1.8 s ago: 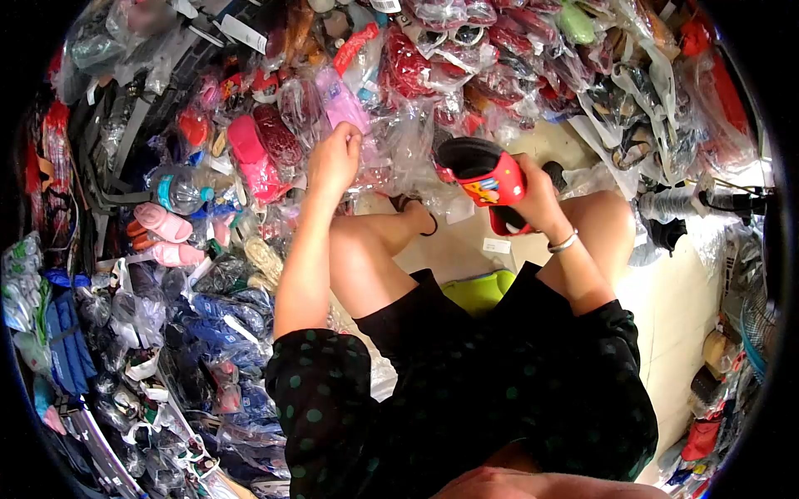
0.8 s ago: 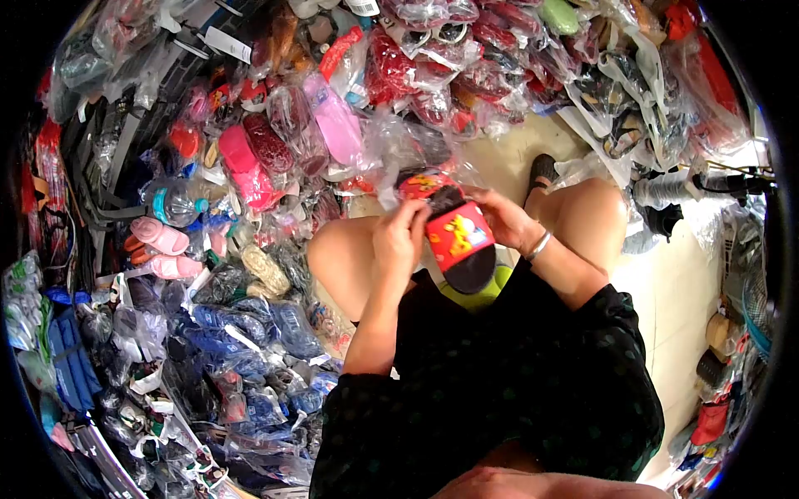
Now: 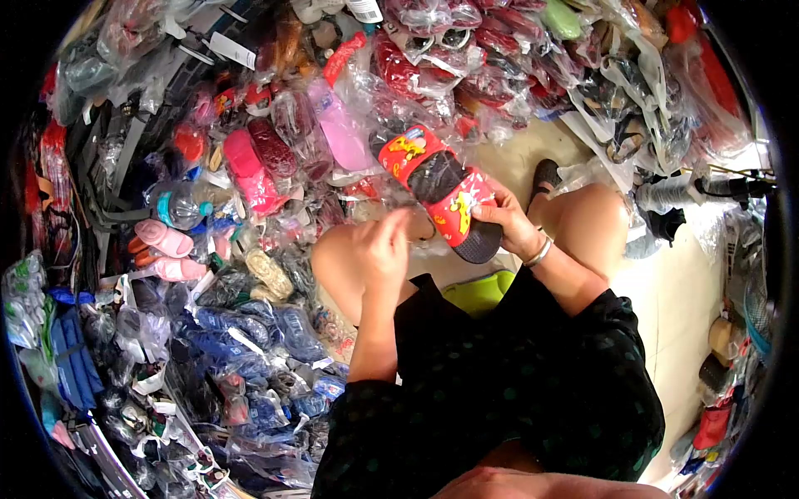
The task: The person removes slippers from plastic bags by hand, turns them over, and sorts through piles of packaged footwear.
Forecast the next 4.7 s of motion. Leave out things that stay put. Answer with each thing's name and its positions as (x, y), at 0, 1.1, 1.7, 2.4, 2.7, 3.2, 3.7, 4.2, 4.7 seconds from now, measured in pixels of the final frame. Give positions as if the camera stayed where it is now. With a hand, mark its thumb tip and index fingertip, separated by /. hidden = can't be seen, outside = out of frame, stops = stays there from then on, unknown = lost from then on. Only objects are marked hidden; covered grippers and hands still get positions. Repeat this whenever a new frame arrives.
red and black cartoon slipper pair: (437, 190) (440, 170) (453, 161) (434, 194) (446, 174) (445, 165) (440, 169) (338, 106) hidden
clear plastic slipper bag: (418, 156) (432, 159) (453, 162) (418, 196) (440, 174) (444, 158) (439, 163) (339, 100) hidden
left hand: (404, 222)/(405, 216) (483, 247)/(477, 242) (468, 251)/(460, 251) (318, 173)/(320, 170) (422, 216)/(367, 203) (476, 230)/(481, 229) (466, 226)/(448, 195) (358, 153)/(324, 132) outside
right hand: (471, 212)/(462, 175) (465, 200)/(468, 161) (474, 189)/(482, 151) (488, 216)/(466, 170) (479, 203)/(474, 161) (464, 195)/(469, 161) (460, 207)/(470, 161) (498, 186)/(487, 168) (537, 158)/(529, 142)

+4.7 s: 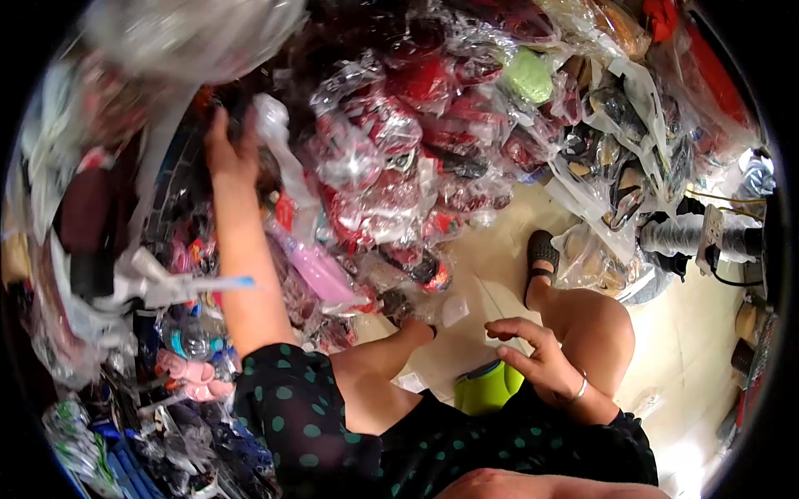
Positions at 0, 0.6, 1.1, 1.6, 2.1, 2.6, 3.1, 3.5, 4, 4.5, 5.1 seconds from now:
bagged red and black slipper pair: (417, 263) (417, 263) (417, 263) (417, 263) (419, 271) (409, 296) (355, 322) (205, 171) hidden hidden hidden
crumpled clear plastic bag: hidden hidden (384, 377) (384, 377) (382, 372) (276, 359) (325, 315) (325, 295) (342, 303) (372, 315) (375, 299)
left hand: (217, 112)/(229, 109) (256, 216)/(243, 200) (374, 403)/(370, 399) (378, 390)/(374, 386) (371, 388)/(366, 383) (281, 398)/(270, 380) (292, 346)/(300, 325) (271, 331)/(286, 308) (283, 326)/(287, 308) (313, 340)/(302, 319) (329, 306)/(321, 285)
right hand: (501, 351)/(493, 329) (501, 355)/(493, 332) (471, 339)/(468, 323) (449, 292)/(452, 280) (399, 275)/(409, 237) (443, 319)/(439, 291) (434, 348)/(421, 344) (217, 186)/(221, 172) (350, 279)/(345, 256) (601, 321)/(597, 296) (573, 262)/(571, 253)

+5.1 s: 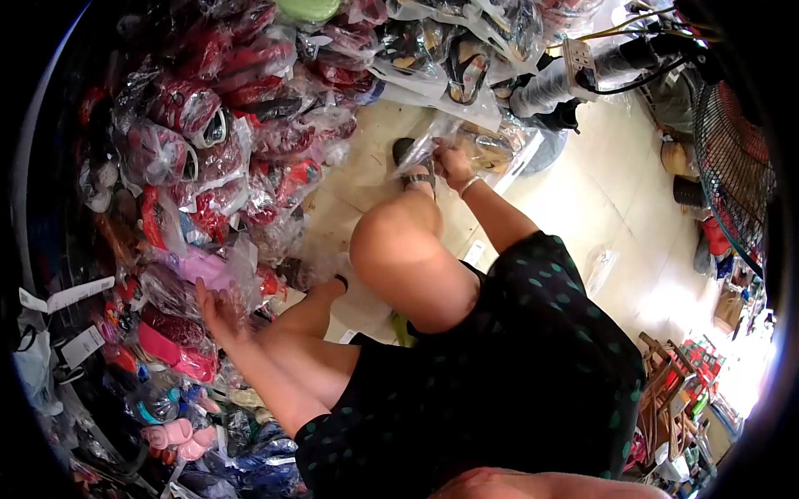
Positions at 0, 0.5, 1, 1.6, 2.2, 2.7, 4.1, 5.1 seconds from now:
crumpled clear plastic bag: (256, 272) (254, 263) (297, 265) (349, 273) (360, 274) (363, 271) (368, 294) (348, 278)
clear plastic bag with printed header strip: (439, 147) (526, 197) (476, 120) (232, 236) (266, 248) (276, 228) (260, 275) (324, 185)
bagged beige sandals: (487, 150) (487, 150) (487, 150) (471, 142) (457, 137) (523, 116) hidden hidden
left hand: (207, 295)/(197, 280) (221, 278)/(211, 260) (287, 263)/(278, 245) (298, 276)/(310, 268) (323, 280)/(331, 275) (337, 274)/(341, 267) (335, 329)/(345, 311) (371, 294)/(356, 283)
right hand: (436, 151)/(432, 144) (550, 250)/(542, 239) (517, 197)/(508, 173) (446, 132)/(434, 109) (477, 147)/(475, 155) (607, 176)/(596, 152) (349, 260)/(339, 245) (377, 172)/(366, 169)

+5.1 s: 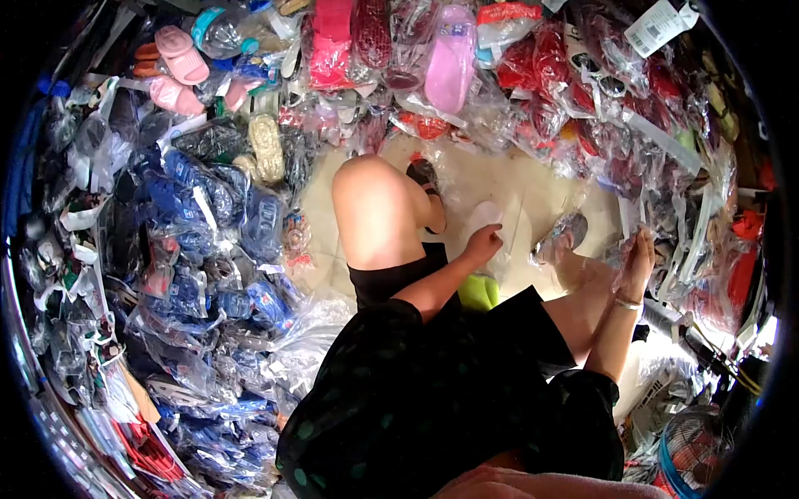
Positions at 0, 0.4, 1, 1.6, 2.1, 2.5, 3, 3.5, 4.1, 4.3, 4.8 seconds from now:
crumpled clear plastic bag: (477, 212) (483, 206) (479, 191) stops
clear plastic bag with printed header strip: (618, 193) (614, 196) (611, 187) (609, 177) (605, 175) (609, 178) (609, 182) (609, 178) (614, 176) (613, 178) (593, 153)
bagged hot pink slippers: (331, 40) (331, 40) (331, 40) (334, 18) (332, 15) (334, 27) stops
light pink cartoon slipper: (451, 59) (451, 59) (451, 59) (451, 59) (451, 59) (451, 59) (451, 59) (453, 57) (449, 98) (454, 69) (414, 57)
clear plastic slipper wrapper: (451, 59) (451, 59) (451, 59) (451, 59) (451, 59) (451, 59) (451, 59) (451, 60) (447, 98) (452, 69) (418, 52)
left hand: (498, 242)/(499, 225) (482, 212)/(475, 181) (323, 79)/(325, 107) (319, 51)/(323, 64) (386, 47)/(377, 47) (369, 64)/(364, 50) (395, 43)/(404, 48) (441, 83)/(434, 102) (431, 128)/(429, 132) (435, 91)/(432, 95) (376, 110)/(370, 97)
right hand: (641, 232)/(640, 224) (631, 234)/(630, 230) (621, 226)/(619, 228) (626, 224)/(624, 224) (620, 219)/(619, 220) (617, 221)/(618, 222) (620, 221)/(619, 223) (622, 209)/(621, 212) (625, 211)/(624, 212) (624, 211)/(624, 212) (565, 192)/(569, 194)

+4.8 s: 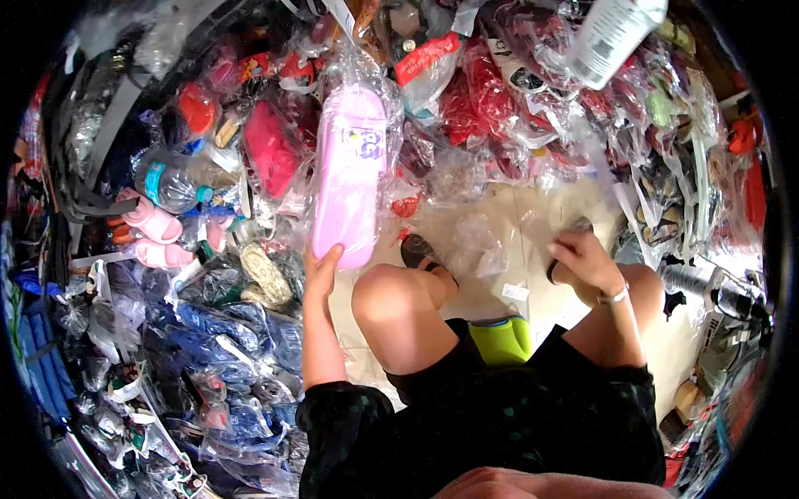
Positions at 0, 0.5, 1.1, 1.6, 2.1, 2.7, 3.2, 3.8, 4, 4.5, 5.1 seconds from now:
clear plastic bag with printed header strip: (568, 193) (492, 209) (503, 262) (500, 256) (520, 211) stops
light pink cartoon slipper: (350, 175) (445, 263) (464, 324) (459, 312) (353, 312) (352, 322) (355, 316) (364, 307) (378, 309) (425, 337) (537, 253)
clear plastic slipper wrapper: (352, 162) (443, 237) (442, 315) (421, 305) (356, 319) (365, 325) (364, 319) (362, 317) (370, 323) (404, 329) (288, 334)
left hand: (339, 245)/(329, 228) (419, 322)/(403, 287) (424, 321)/(416, 307) (366, 309)/(366, 282) (257, 355)/(263, 350) (277, 370)/(280, 372) (286, 363)/(288, 350) (281, 353)/(291, 328) (268, 372)/(270, 333) (252, 323)/(250, 319) (235, 398)/(229, 400)
right hand: (551, 255)/(556, 249) (501, 229)/(511, 202) (532, 295)/(532, 289) (540, 277)/(532, 270) (458, 288)/(448, 290) (464, 291)/(457, 287) (452, 307)/(445, 298) (421, 269)/(415, 245) (438, 280)/(431, 256) (474, 329)/(462, 292) (575, 272)/(575, 253)

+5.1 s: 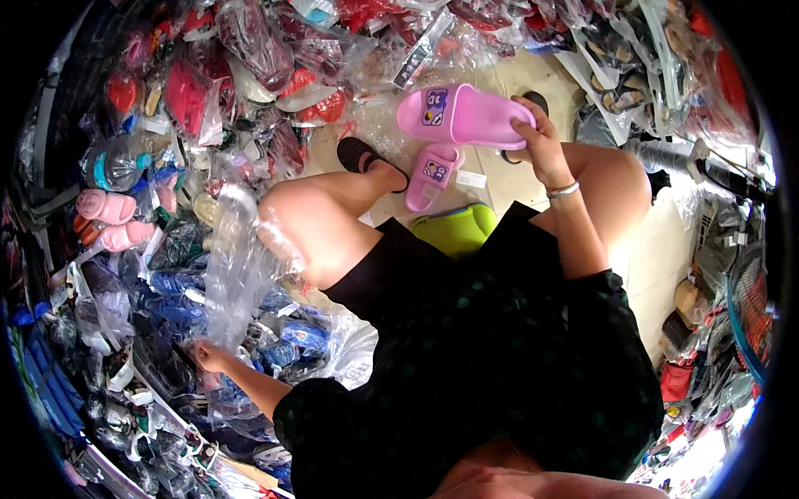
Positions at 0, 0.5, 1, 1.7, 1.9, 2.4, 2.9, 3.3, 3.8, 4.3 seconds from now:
light pink cartoon slipper: (464, 116) (409, 186) (396, 185) (366, 172) (373, 168) (385, 195) (401, 241) (411, 258) (421, 261) (449, 205)
light pink cartoon slipper: (433, 176) (434, 166) (435, 161) (431, 171) (431, 185) (499, 96) (455, 169) (450, 201) (485, 215) (525, 213)
small white paper label: hidden hidden hidden hidden hidden (479, 107) (440, 198) (435, 233) (460, 246) (496, 218)
left hand: (208, 345)/(205, 350) (371, 221)/(356, 189) (392, 200)/(374, 184) (360, 191)/(337, 174) (362, 179)/(341, 165) (369, 202)/(354, 180) (389, 228)/(380, 202) (402, 239)/(394, 213) (420, 244)/(414, 211) (426, 111)/(384, 90)
right hand: (510, 125)/(507, 107) (436, 157)/(417, 142) (427, 152)/(435, 148) (435, 180)/(442, 151) (439, 186)/(439, 165) (539, 87)/(538, 93) (486, 146)/(480, 144) (469, 193)/(470, 194) (517, 167)/(501, 132) (562, 211)/(539, 184)

